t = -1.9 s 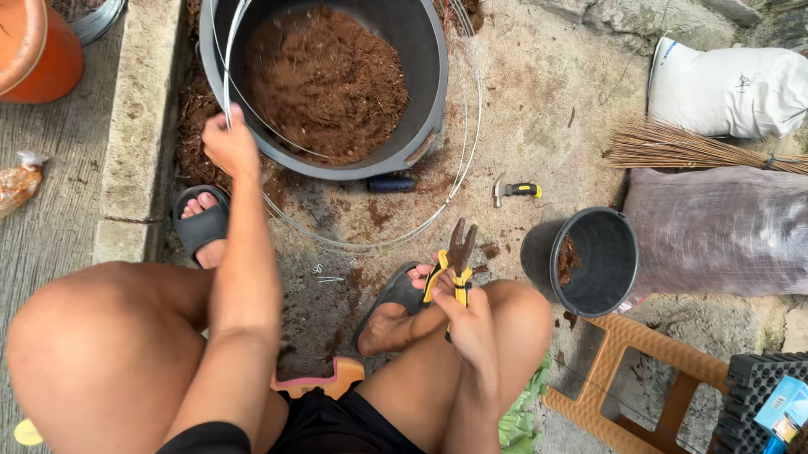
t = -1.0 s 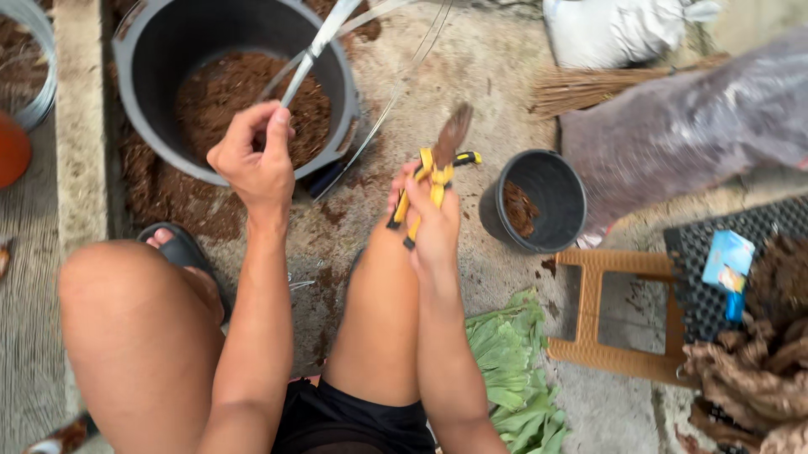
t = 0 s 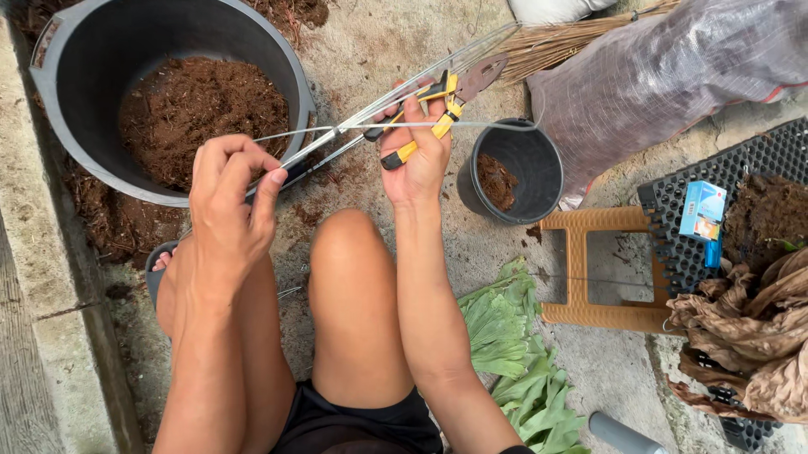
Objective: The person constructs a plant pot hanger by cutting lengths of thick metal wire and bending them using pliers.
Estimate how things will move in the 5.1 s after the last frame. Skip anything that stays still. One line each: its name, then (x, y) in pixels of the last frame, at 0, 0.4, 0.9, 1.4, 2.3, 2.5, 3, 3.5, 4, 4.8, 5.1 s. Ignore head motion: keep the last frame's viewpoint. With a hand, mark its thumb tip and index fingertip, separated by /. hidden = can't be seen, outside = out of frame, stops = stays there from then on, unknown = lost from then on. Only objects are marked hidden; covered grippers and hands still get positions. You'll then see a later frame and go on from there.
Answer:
yellow-handled pliers: (448, 103) (444, 98) (472, 104) (476, 86) (461, 89) (458, 90) (452, 86) (448, 90) (444, 92) (448, 75) (451, 73)
tied loop of metal wire: (341, 130) (338, 134) (335, 134) (328, 136) (304, 140) (295, 130) (284, 133) (292, 140) (287, 130) (290, 148) (295, 153)
left hand: (281, 169)/(269, 171) (279, 173)/(272, 171) (275, 171)/(266, 169) (275, 174)/(264, 172) (275, 163)/(279, 161) (269, 157)/(272, 148) (262, 146)/(265, 135) (280, 146)/(277, 149) (271, 139)/(273, 139) (281, 159)/(278, 164) (282, 161)/(279, 171)
right hand: (411, 103)/(424, 80) (416, 95)/(423, 77) (427, 81)/(452, 73) (420, 76)/(445, 60) (400, 94)/(422, 74) (394, 98)/(417, 76) (385, 102)/(413, 72) (391, 102)/(412, 77) (387, 97)/(409, 76) (418, 63)/(424, 44) (408, 64)/(423, 43)

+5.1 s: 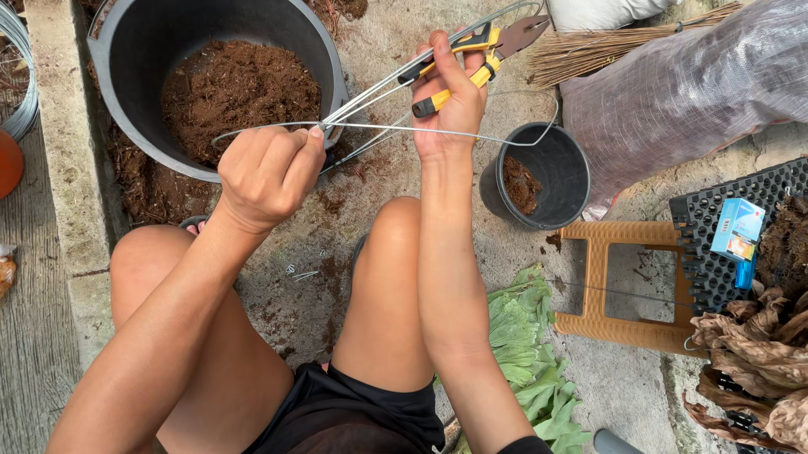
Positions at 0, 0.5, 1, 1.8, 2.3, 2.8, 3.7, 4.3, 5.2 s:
yellow-handled pliers: (485, 58) (496, 53) (499, 59) (563, 49) (526, 75) (504, 104) (501, 101) (494, 84) (511, 81)
tied loop of metal wire: (328, 124) (327, 111) (324, 100) (344, 60) (335, 81) (340, 115) (334, 110) (336, 106) (339, 114)
left hand: (317, 126)/(313, 135) (313, 126)/(309, 121) (309, 110)/(301, 125) (303, 108)/(308, 110) (313, 105)/(314, 96) (316, 121)/(313, 120) (322, 116)/(310, 116) (347, 128)/(335, 114) (350, 125)/(346, 101)
right hand: (444, 47)/(459, 28) (455, 32)/(467, 31) (453, 33)/(465, 31) (523, 29)/(523, 21) (497, 48)/(495, 42) (464, 78)/(480, 76) (429, 87)/(466, 72) (430, 88)/(463, 65) (445, 80)/(481, 62)

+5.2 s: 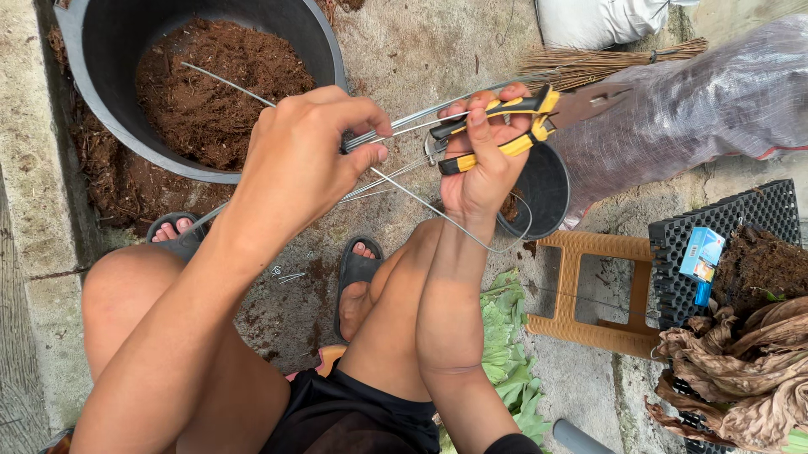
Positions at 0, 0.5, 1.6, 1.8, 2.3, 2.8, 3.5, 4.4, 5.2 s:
yellow-handled pliers: (537, 119) (529, 124) (489, 233) (469, 225) (461, 241) (437, 241) (433, 234) (435, 223) (445, 220)
tied loop of metal wire: (366, 139) (383, 125) (390, 107) (411, 135) (428, 161) (414, 175) (420, 177) (428, 169) (437, 171)
left hand: (382, 154)/(380, 131) (366, 126)/(364, 122) (390, 126)/(379, 121) (405, 153)/(397, 147) (422, 186)/(410, 175) (415, 194)/(403, 189) (421, 208)/(405, 195) (422, 202)/(413, 188) (426, 193)/(423, 188)
right hand: (473, 111)/(507, 95) (462, 118)/(495, 100) (470, 256)/(462, 220) (452, 240)/(445, 219) (451, 258)/(453, 240) (430, 264)/(461, 225) (427, 257)/(462, 218) (422, 248)/(432, 221) (428, 239)/(434, 214)

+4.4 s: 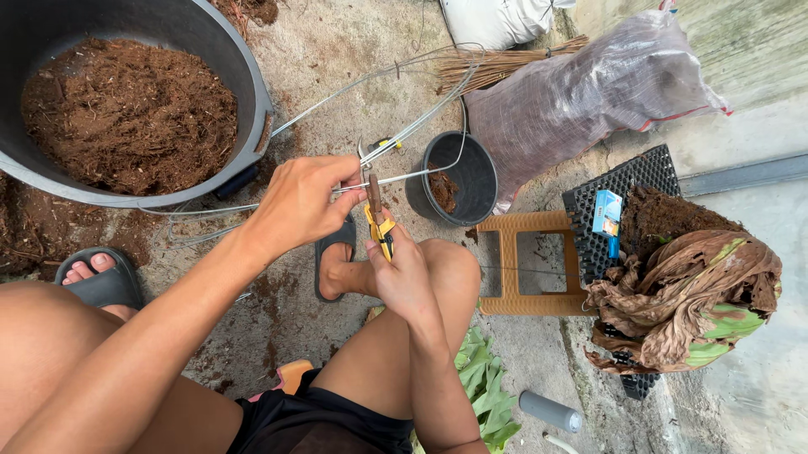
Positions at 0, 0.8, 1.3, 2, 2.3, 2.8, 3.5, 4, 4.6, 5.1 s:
yellow-handled pliers: (377, 217) (386, 213) (378, 207) (374, 205) (371, 206) (364, 207) (370, 204) (360, 200) (358, 196) (361, 208)
tied loop of metal wire: (361, 164) (370, 166) (365, 163) (363, 160) (360, 158) (353, 162) (357, 163) (335, 174) (330, 176) (334, 187)
left hand: (360, 195)/(350, 183) (363, 187)/(359, 183) (356, 187)/(355, 182) (354, 186)/(355, 180) (349, 184)/(351, 180) (344, 188)/(346, 185) (364, 188)/(356, 183) (375, 226)/(360, 199) (390, 222)/(383, 202) (399, 242)/(389, 212)
right hand: (369, 241)/(375, 216) (374, 233)/(376, 209) (370, 225)/(374, 199) (364, 221)/(370, 204) (349, 218)/(361, 216) (347, 223)/(358, 216) (362, 221)/(364, 219) (356, 225)/(354, 217) (366, 226)/(367, 196) (361, 224)/(362, 218)

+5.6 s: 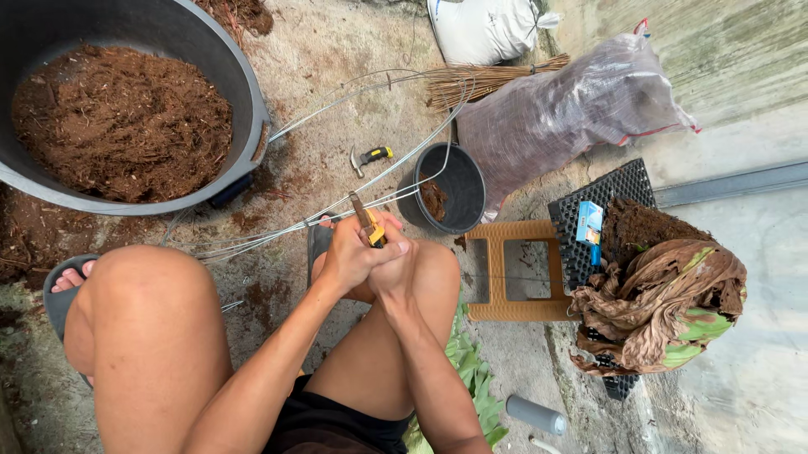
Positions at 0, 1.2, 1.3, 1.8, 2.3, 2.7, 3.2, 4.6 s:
yellow-handled pliers: (367, 224) (367, 222) (367, 218) (372, 220) (345, 208) (348, 208) (357, 207) (362, 207)
tied loop of metal wire: (341, 204) (337, 204) (335, 202) (341, 201) (314, 178) (316, 183) (332, 174) (342, 179)
left hand: (402, 248)/(395, 230) (403, 244)/(391, 228) (405, 241)/(396, 213) (405, 251)/(405, 213) (384, 236)/(372, 208) (384, 235)/(367, 215) (330, 184)/(312, 169) (348, 194)/(343, 189)
right hand: (370, 233)/(368, 229) (373, 241)/(371, 216) (371, 236)/(372, 219) (367, 230)/(372, 224) (348, 218)/(351, 206) (352, 217)/(352, 204) (347, 210)/(354, 212) (351, 219)/(347, 231)

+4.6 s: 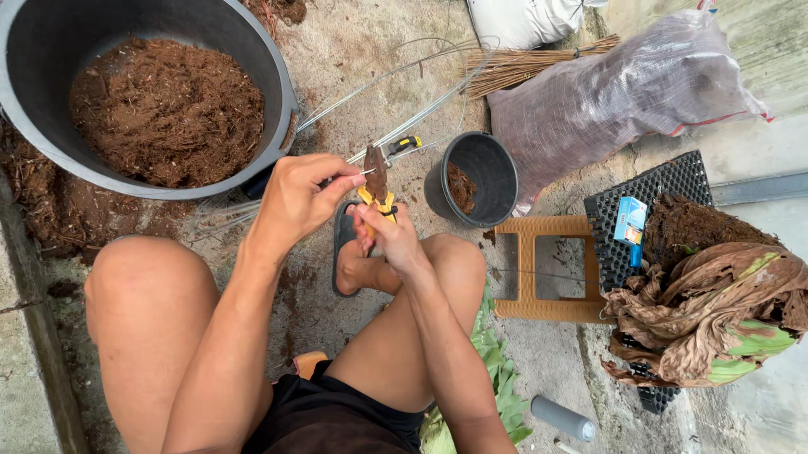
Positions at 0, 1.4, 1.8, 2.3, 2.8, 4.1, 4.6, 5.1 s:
yellow-handled pliers: (375, 192) (387, 201) (393, 219) (387, 234) (391, 261) (395, 215) (398, 215) (385, 221)
tied loop of metal wire: (353, 161) (366, 162) (368, 165) (365, 166) (365, 172) (366, 174) (369, 166) (361, 175)
left hand: (358, 178)/(353, 172) (365, 184)/(363, 176) (367, 187)/(368, 177) (363, 185)/(362, 178) (363, 188)/(363, 180) (364, 194)/(360, 186) (357, 191)/(357, 182) (346, 201)/(349, 191)
right hand: (363, 203)/(359, 216) (369, 214)/(368, 203) (395, 222)/(370, 212) (397, 254)/(387, 227) (402, 266)/(384, 260) (384, 257)/(387, 226) (389, 237)/(394, 209) (386, 238)/(394, 223)

